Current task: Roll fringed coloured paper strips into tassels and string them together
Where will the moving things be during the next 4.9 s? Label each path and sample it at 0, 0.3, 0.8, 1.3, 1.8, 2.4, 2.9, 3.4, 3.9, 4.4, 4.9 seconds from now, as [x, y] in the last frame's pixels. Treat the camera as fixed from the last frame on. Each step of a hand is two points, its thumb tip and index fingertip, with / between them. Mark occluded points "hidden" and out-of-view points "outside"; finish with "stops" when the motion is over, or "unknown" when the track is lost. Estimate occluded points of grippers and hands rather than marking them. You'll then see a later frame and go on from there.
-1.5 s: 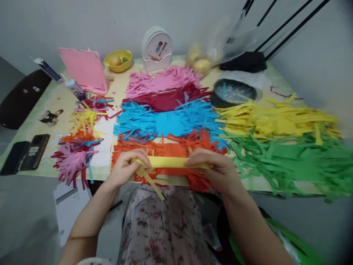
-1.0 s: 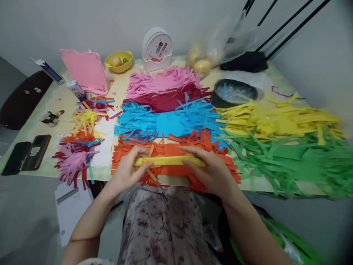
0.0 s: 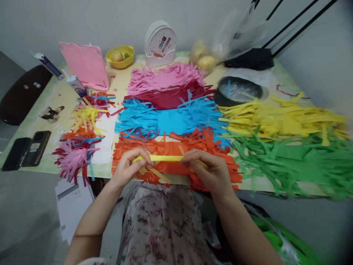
yellow fringed paper strip: [166, 158] [166, 159] [165, 160] [164, 161] [159, 165] [148, 164] [150, 143] [136, 140] [149, 143] [148, 148] [147, 148]
left hand: [149, 160]/[149, 165] [153, 162]/[153, 160] [153, 161]/[157, 159] [150, 163]/[154, 165] [151, 163]/[155, 162] [137, 159]/[148, 159] [151, 142]/[155, 135] [122, 124]/[126, 126] [150, 128]/[150, 129] [150, 132]/[150, 133] [155, 140]/[156, 141]
right hand: [187, 161]/[182, 165] [180, 160]/[176, 157] [177, 161]/[171, 156] [178, 163]/[173, 164] [173, 178]/[160, 176] [148, 174]/[149, 171] [152, 143]/[145, 142] [214, 83]/[217, 79] [212, 94]/[217, 90] [218, 85]/[221, 85] [166, 138]/[167, 137]

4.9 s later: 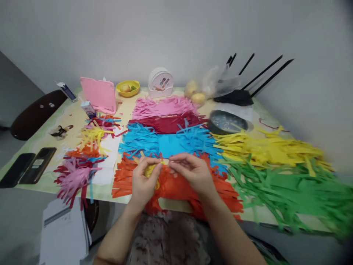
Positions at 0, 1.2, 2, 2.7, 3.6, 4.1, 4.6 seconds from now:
yellow fringed paper strip: [153, 171] [155, 186] [144, 190] [66, 183] hidden hidden hidden
green fringed paper strip: hidden hidden hidden hidden [313, 183] [329, 187] [332, 175]
left hand: [160, 164]/[161, 164] [163, 178]/[160, 176] [146, 180]/[149, 180] [91, 176]/[93, 174] [317, 205]/[312, 202] [318, 201]/[309, 194] [343, 166]/[350, 166]
right hand: [171, 163]/[170, 161] [164, 174]/[164, 174] [163, 177]/[162, 180] [162, 190]/[158, 186] [337, 211]/[320, 198] [347, 201]/[328, 196] [312, 188]/[296, 175]

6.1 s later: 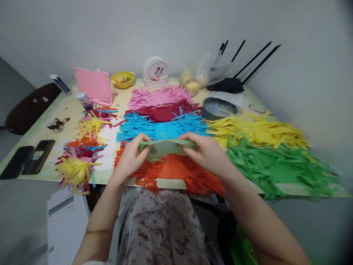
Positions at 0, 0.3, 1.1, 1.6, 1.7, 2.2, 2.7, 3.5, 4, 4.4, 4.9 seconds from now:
green fringed paper strip: [167, 146] [171, 149] [168, 150] [171, 157] [172, 156] [175, 154] [176, 155] [174, 160] [173, 161] [172, 163] [170, 163]
left hand: [148, 148]/[150, 146] [148, 146]/[155, 142] [139, 151]/[157, 153] [167, 158]/[160, 159] [168, 156]/[156, 159] [167, 154]/[157, 153] [165, 153]/[156, 158] [152, 163]/[160, 165] [161, 164]/[160, 158] [160, 162]/[159, 160] [158, 164]/[154, 169]
right hand: [184, 147]/[178, 144] [192, 146]/[181, 142] [178, 150]/[174, 144] [177, 157]/[188, 162] [179, 156]/[192, 161] [184, 154]/[196, 159] [188, 156]/[195, 159] [192, 163]/[191, 168] [185, 162]/[183, 157] [187, 164]/[185, 163] [186, 165]/[183, 166]

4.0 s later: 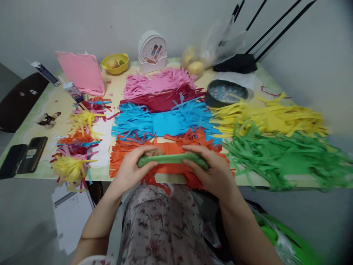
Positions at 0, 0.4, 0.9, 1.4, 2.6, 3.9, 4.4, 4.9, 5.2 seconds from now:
green fringed paper strip: [170, 158] [169, 161] [167, 162] [167, 165] [169, 172] [151, 149] [165, 149] [162, 149] [154, 154]
left hand: [157, 162]/[156, 155] [155, 161]/[154, 158] [152, 164]/[149, 168] [155, 165]/[154, 164] [153, 170]/[162, 171] [140, 137]/[144, 136] [165, 138]/[164, 141] [164, 139]/[165, 140] [161, 146]/[163, 148]
right hand: [184, 160]/[182, 154] [186, 161]/[183, 160] [185, 163]/[181, 165] [182, 165]/[179, 163] [177, 173]/[166, 164] [218, 78]/[216, 81] [209, 82]/[211, 84] [186, 120]/[184, 119] [164, 150]/[164, 147]

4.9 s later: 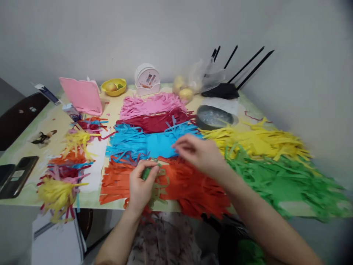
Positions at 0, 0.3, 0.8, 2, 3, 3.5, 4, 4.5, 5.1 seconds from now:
green fringed paper strip: [155, 177] [146, 183] [143, 190] [143, 189] [144, 190] [145, 191] [146, 191] [146, 193] [146, 194]
left hand: [157, 166]/[158, 167] [154, 175]/[156, 176] [151, 182]/[153, 186] [152, 181]/[153, 184] [154, 185]/[153, 185] [154, 187]/[154, 187] [158, 188]/[158, 187] [156, 191]/[155, 184] [148, 188]/[148, 187]
right hand: [178, 147]/[176, 146] [157, 179]/[157, 176] [155, 183]/[156, 182] [154, 180]/[152, 181] [154, 183]/[154, 184] [153, 188]/[151, 184] [158, 184]/[159, 184] [158, 187]/[157, 188] [162, 181]/[162, 184]

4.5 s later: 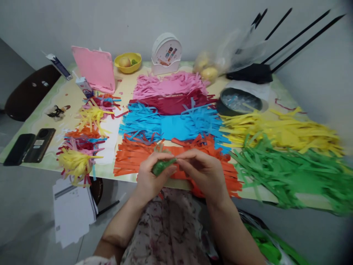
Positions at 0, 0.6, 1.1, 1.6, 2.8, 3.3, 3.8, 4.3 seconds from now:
green fringed paper strip: [163, 166] [164, 167] [127, 159] [80, 116] hidden hidden hidden hidden
left hand: [174, 164]/[172, 159] [165, 162]/[165, 161] [111, 136]/[112, 136] [103, 119]/[105, 118] [302, 177]/[299, 171] [308, 173]/[297, 172] [317, 182]/[306, 169] [316, 174]/[305, 167]
right hand: [177, 160]/[175, 162] [184, 154]/[182, 158] [165, 159]/[161, 151] [178, 159]/[174, 155] [334, 182]/[317, 171] [327, 182]/[313, 173] [331, 176]/[322, 179] [327, 173]/[320, 174]

